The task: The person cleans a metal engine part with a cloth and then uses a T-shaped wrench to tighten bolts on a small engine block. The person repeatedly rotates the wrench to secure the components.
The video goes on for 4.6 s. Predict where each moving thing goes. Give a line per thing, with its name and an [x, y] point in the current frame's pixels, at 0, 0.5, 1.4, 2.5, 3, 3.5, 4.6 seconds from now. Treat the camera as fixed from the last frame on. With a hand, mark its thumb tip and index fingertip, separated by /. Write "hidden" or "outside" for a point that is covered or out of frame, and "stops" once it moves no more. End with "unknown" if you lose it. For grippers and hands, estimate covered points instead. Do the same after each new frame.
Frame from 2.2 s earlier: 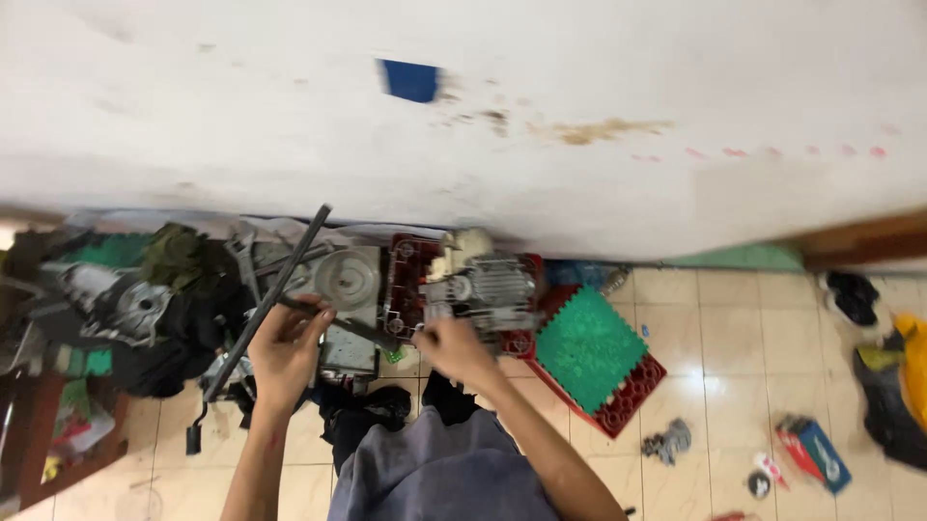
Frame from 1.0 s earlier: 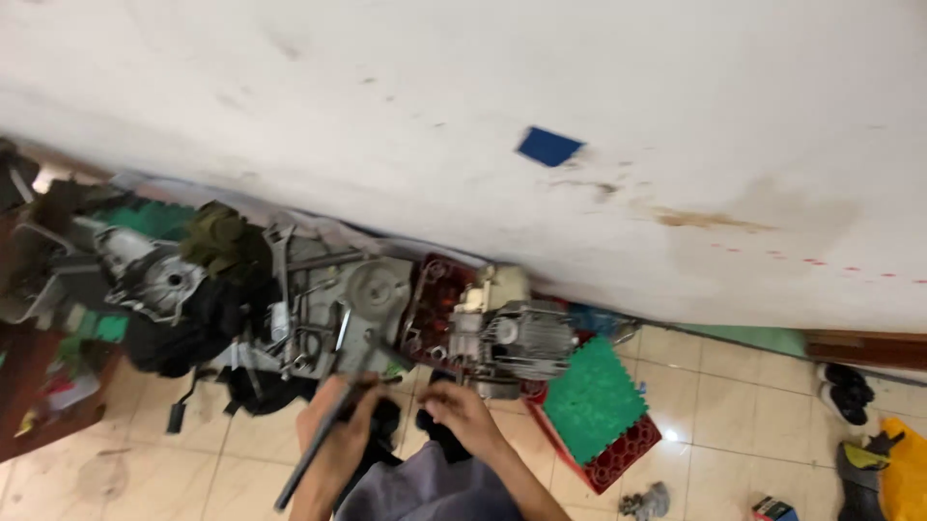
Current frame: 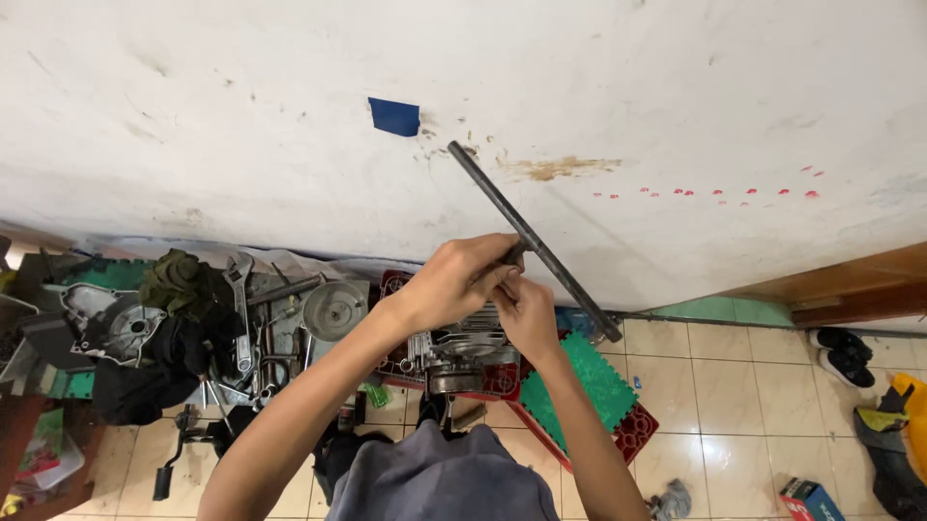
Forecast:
black T-handle socket wrench: [532, 240] [524, 228] [517, 232] [525, 215] [534, 212] [536, 220] [505, 251]
left hand: [505, 272]/[518, 243] [502, 258]/[515, 230] [498, 263]/[518, 245] [574, 166]/[586, 140] [565, 162]/[568, 153] [566, 160]/[566, 152] [503, 274]/[469, 289]
right hand: [494, 287]/[497, 282] [484, 274]/[487, 276] [486, 274]/[490, 275] [450, 304]/[462, 297] [473, 314]/[486, 309] [487, 328]/[496, 321] [560, 202]/[538, 190]

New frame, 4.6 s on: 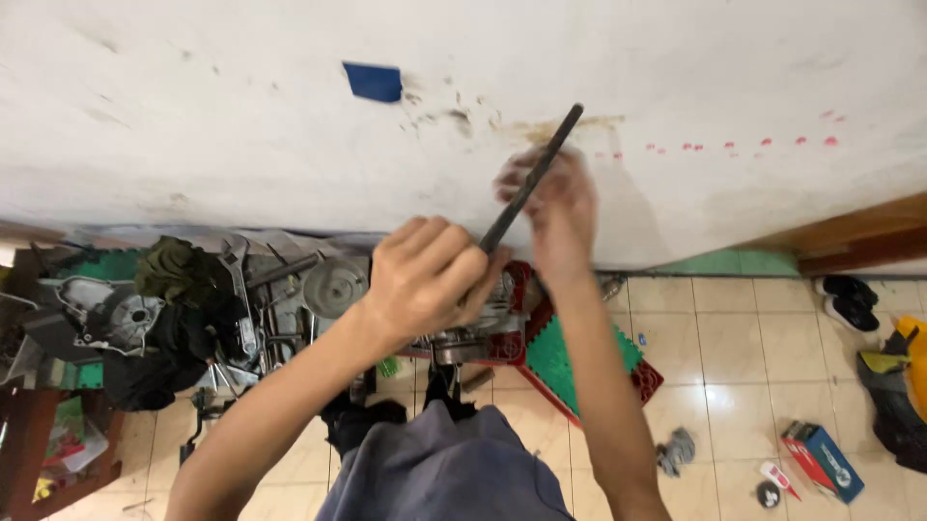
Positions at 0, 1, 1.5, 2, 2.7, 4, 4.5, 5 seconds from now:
black T-handle socket wrench: [501, 226] [516, 201] [501, 196] [508, 188] [502, 191] [511, 197] [526, 203] [515, 203]
left hand: [500, 251]/[465, 270] [498, 227]/[513, 200] [499, 223]/[492, 196] [493, 225]/[517, 198] [500, 220]/[496, 193] [482, 239]/[508, 210] [500, 238]/[508, 212] [494, 241]/[515, 220]
right hand: [560, 167]/[536, 154] [499, 228]/[507, 216] [468, 256]/[476, 239] [482, 252]/[475, 237] [468, 253]/[478, 245] [477, 259]/[476, 247] [473, 257]/[482, 242] [480, 256]/[476, 239]

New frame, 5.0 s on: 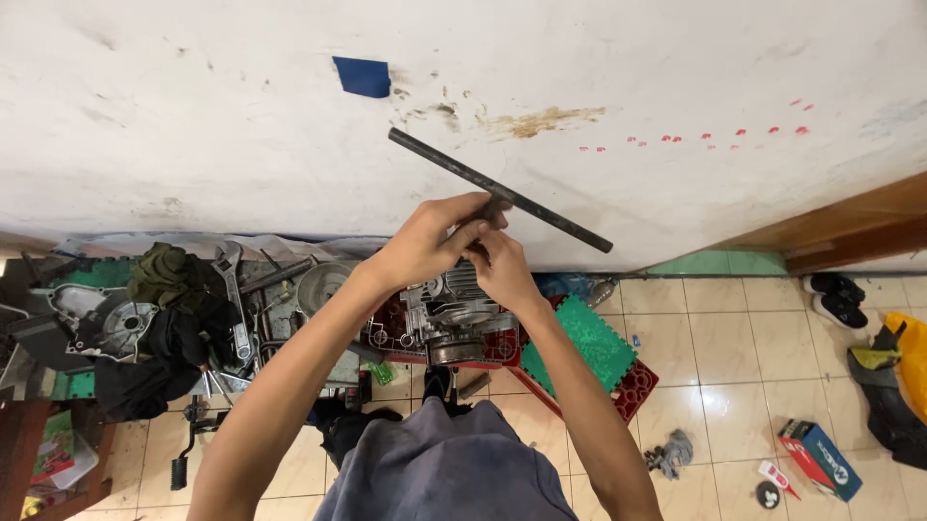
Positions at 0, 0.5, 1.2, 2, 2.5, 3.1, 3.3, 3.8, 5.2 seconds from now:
black T-handle socket wrench: [501, 192] [499, 189] [500, 197] [490, 210] [475, 186] [490, 186] [492, 190] [499, 190] [498, 180]
left hand: [481, 226]/[500, 205] [498, 227]/[486, 202] [476, 228]/[493, 208] [479, 243]/[506, 222] [470, 213]/[463, 194] [482, 218]/[476, 191] [502, 221]/[485, 192] [483, 221]/[495, 205] [480, 215]/[494, 188]

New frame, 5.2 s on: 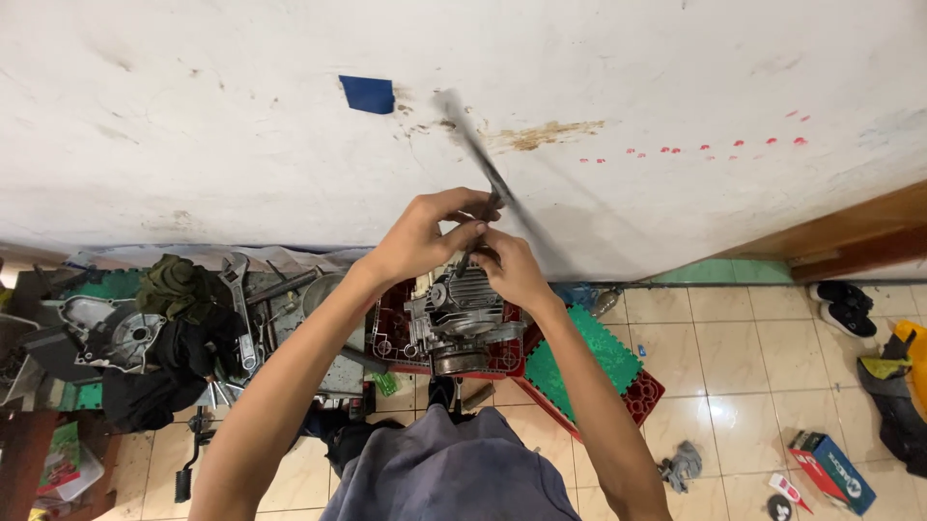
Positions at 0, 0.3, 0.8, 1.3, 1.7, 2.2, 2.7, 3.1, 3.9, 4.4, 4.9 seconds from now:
black T-handle socket wrench: [500, 192] [504, 190] [504, 188] [507, 193] [509, 187] [501, 211] [482, 198] [490, 196] [506, 196] [491, 188] [345, 200]
left hand: [481, 226]/[495, 201] [491, 226]/[487, 206] [478, 224]/[498, 200] [493, 227]/[504, 195] [498, 224]/[499, 197] [495, 224]/[505, 204] [488, 225]/[484, 207] [478, 228]/[484, 204] [487, 224]/[493, 195] [480, 218]/[481, 184] [348, 198]/[343, 173]
right hand: [476, 255]/[471, 241] [466, 257]/[472, 234] [479, 256]/[474, 241] [475, 253]/[473, 241] [477, 251]/[476, 237] [476, 255]/[478, 241] [460, 259]/[460, 241] [475, 253]/[475, 238] [482, 253]/[477, 247] [454, 293]/[454, 263] [462, 312]/[462, 290]

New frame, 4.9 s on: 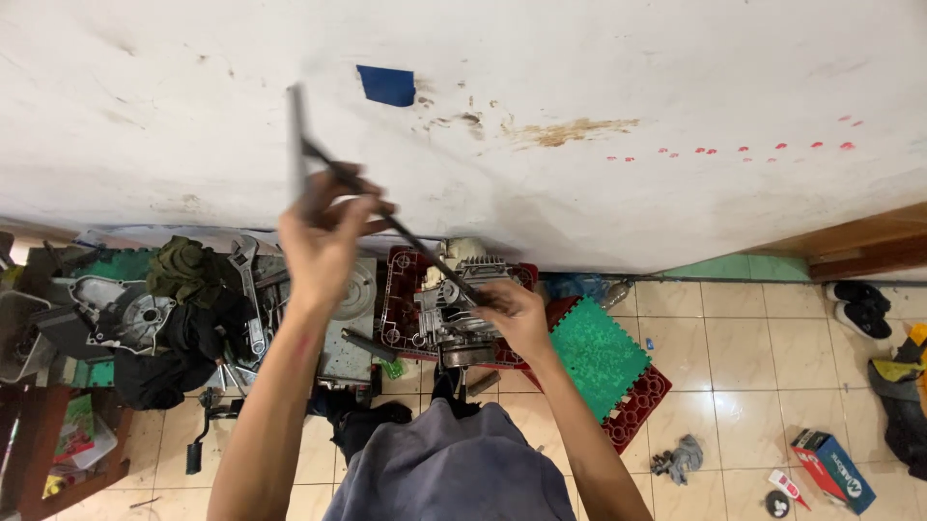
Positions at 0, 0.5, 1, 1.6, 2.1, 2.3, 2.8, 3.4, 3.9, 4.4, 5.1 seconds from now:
black T-handle socket wrench: [362, 195] [257, 305] [288, 389] [326, 388] [321, 397] [317, 396] [320, 388] [320, 393] [280, 443] [249, 485] [393, 291]
small metal bolt: hidden hidden hidden hidden hidden hidden hidden [496, 258] [363, 309] hidden hidden
left hand: [367, 198]/[363, 172] [237, 301]/[236, 289] [258, 396]/[269, 389] [296, 394]/[309, 387] [291, 399]/[301, 394] [288, 396]/[299, 392] [294, 388]/[305, 382] [296, 394]/[307, 388] [258, 450]/[267, 441] [219, 490]/[233, 483] [415, 313]/[417, 302]
right hand: [477, 312]/[478, 289] [519, 259]/[490, 257] [468, 278]/[475, 257] [466, 270]/[474, 259] [469, 273]/[477, 265] [467, 272]/[473, 263] [484, 271]/[480, 263] [507, 254]/[495, 252] [362, 319]/[359, 318] [369, 321]/[368, 317] [432, 355]/[439, 332]

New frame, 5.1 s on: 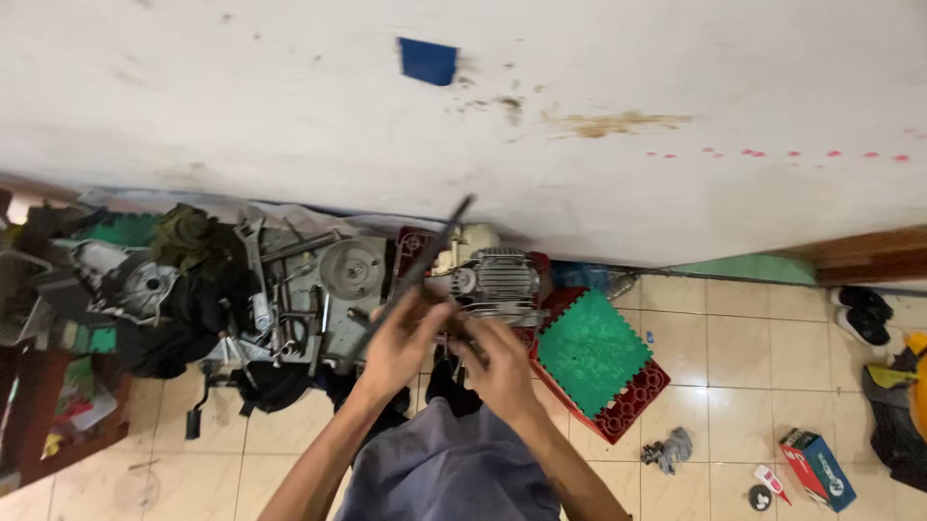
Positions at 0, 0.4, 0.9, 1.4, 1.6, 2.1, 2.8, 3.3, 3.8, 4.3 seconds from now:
black T-handle socket wrench: [416, 281] [652, 212] [657, 215] [659, 215] [650, 214] [621, 179] [636, 172] [645, 166] [650, 179] [651, 183]
left hand: [439, 306]/[441, 293] [496, 285]/[490, 233] [504, 306]/[493, 249] [504, 305]/[494, 250] [506, 305]/[494, 250] [504, 299]/[495, 243] [557, 124]/[559, 120] [574, 118]/[571, 115] [579, 156]/[580, 149] [600, 216]/[610, 192]
right hand: [453, 348]/[460, 324] [579, 254]/[582, 249] [572, 242]/[580, 238] [573, 238]/[585, 236] [571, 235]/[582, 235] [559, 225]/[573, 226] [814, 245]/[797, 222] [768, 121]/[750, 173] [761, 115]/[751, 163] [733, 86]/[728, 127]

